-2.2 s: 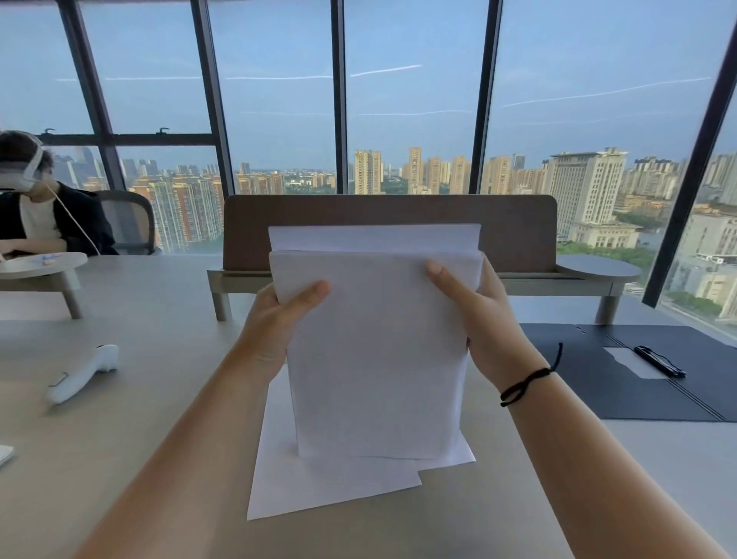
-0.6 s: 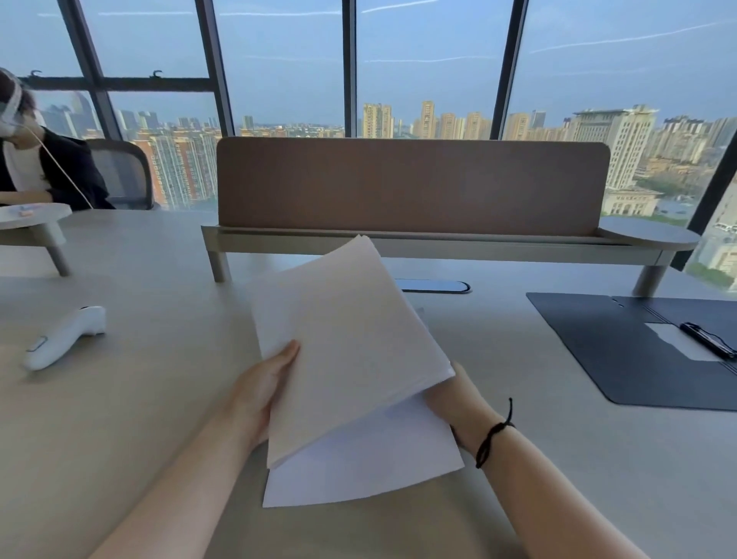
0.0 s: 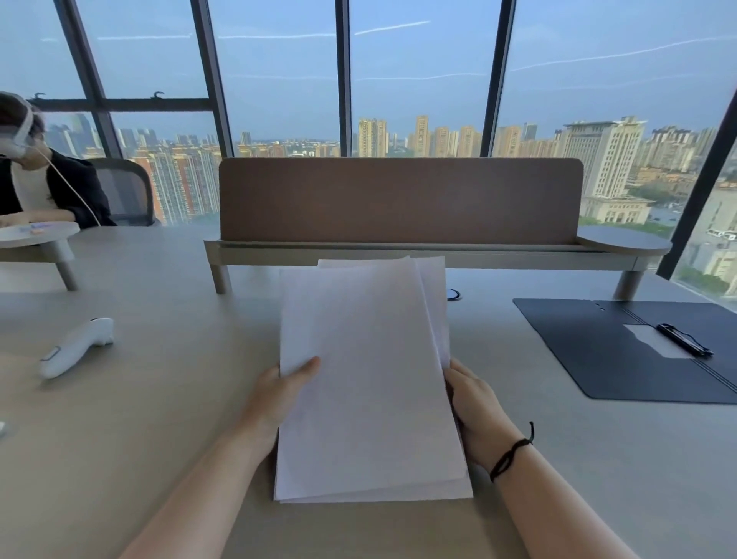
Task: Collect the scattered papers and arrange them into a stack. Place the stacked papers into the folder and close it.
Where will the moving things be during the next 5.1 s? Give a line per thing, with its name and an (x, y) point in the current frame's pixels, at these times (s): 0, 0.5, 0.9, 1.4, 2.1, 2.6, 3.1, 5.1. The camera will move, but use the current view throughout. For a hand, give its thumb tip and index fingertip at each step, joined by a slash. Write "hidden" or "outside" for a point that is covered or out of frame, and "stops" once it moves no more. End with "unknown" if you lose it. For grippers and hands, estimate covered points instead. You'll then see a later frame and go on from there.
stack of white papers: (364, 375) (395, 289) (418, 335) (416, 365) (413, 359) (411, 344) (402, 311) (562, 306)
left hand: (318, 364)/(320, 364) (344, 274)/(314, 232) (364, 294)/(385, 279) (338, 235)/(362, 214) (354, 250)/(359, 220) (375, 362)/(371, 345) (364, 386)/(362, 366) unknown
right hand: (426, 367)/(410, 365) (448, 285)/(447, 273) (484, 283)/(463, 269) (504, 259)/(496, 214) (491, 247)/(475, 224) (455, 369)/(441, 371) (441, 379)/(432, 383) (612, 344)/(591, 351)

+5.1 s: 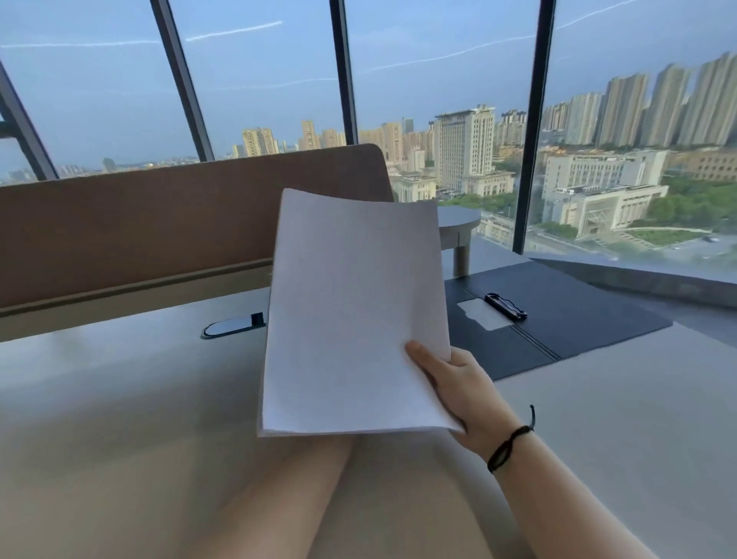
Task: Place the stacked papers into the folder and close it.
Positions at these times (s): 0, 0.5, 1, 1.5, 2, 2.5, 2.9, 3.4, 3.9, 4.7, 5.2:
stack of white papers: (357, 313) (357, 329) (220, 416) (80, 512) (87, 508) (150, 495) (209, 443) (215, 482) (214, 494) (216, 499) (200, 494)
black clip folder: (507, 319) (428, 379) (221, 539) outside outside stops
right hand: (409, 346)/(396, 357) (395, 340)/(390, 352) (319, 410)/(316, 433) (215, 472)/(221, 508) (213, 490)/(214, 499) (254, 447)/(252, 461) (295, 411)/(287, 428) (299, 427)/(290, 446) (297, 435)/(290, 447) (294, 439)/(292, 452) (312, 407)/(322, 408)

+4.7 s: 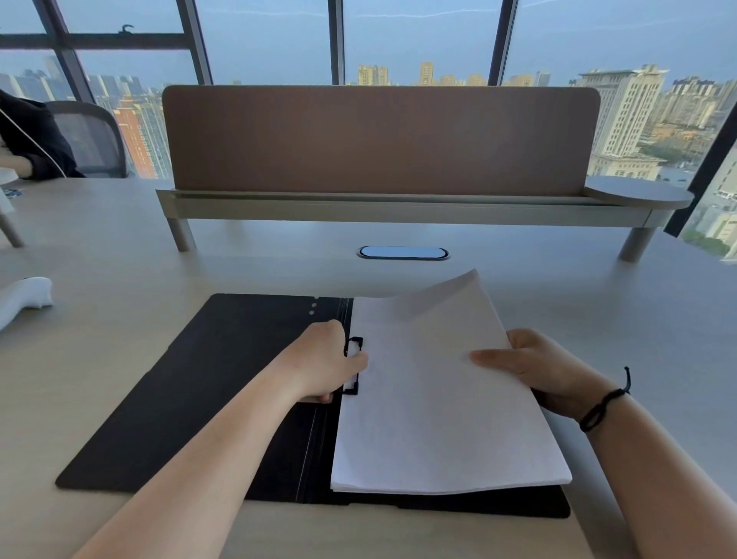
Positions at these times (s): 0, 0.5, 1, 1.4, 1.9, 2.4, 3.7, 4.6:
stack of white papers: (435, 383) (422, 374) (422, 374) (422, 374) (422, 374) (422, 374) hidden hidden
black clip folder: (326, 390) (326, 390) (326, 390) (316, 389) (309, 398) (390, 384) (535, 399) outside
left hand: (360, 354)/(333, 357) (358, 337)/(334, 348) (325, 341)/(335, 354) (217, 369)/(162, 362) (222, 357)/(172, 349) (566, 322)/(500, 290) (461, 395)/(458, 364) (720, 336)/(708, 319)
right hand: (474, 360)/(466, 371) (487, 339)/(489, 344) (404, 394)/(419, 364) (393, 404)/(415, 400) (379, 419)/(409, 381) (406, 430)/(412, 381) (463, 399)/(477, 380) (707, 315)/(709, 318)

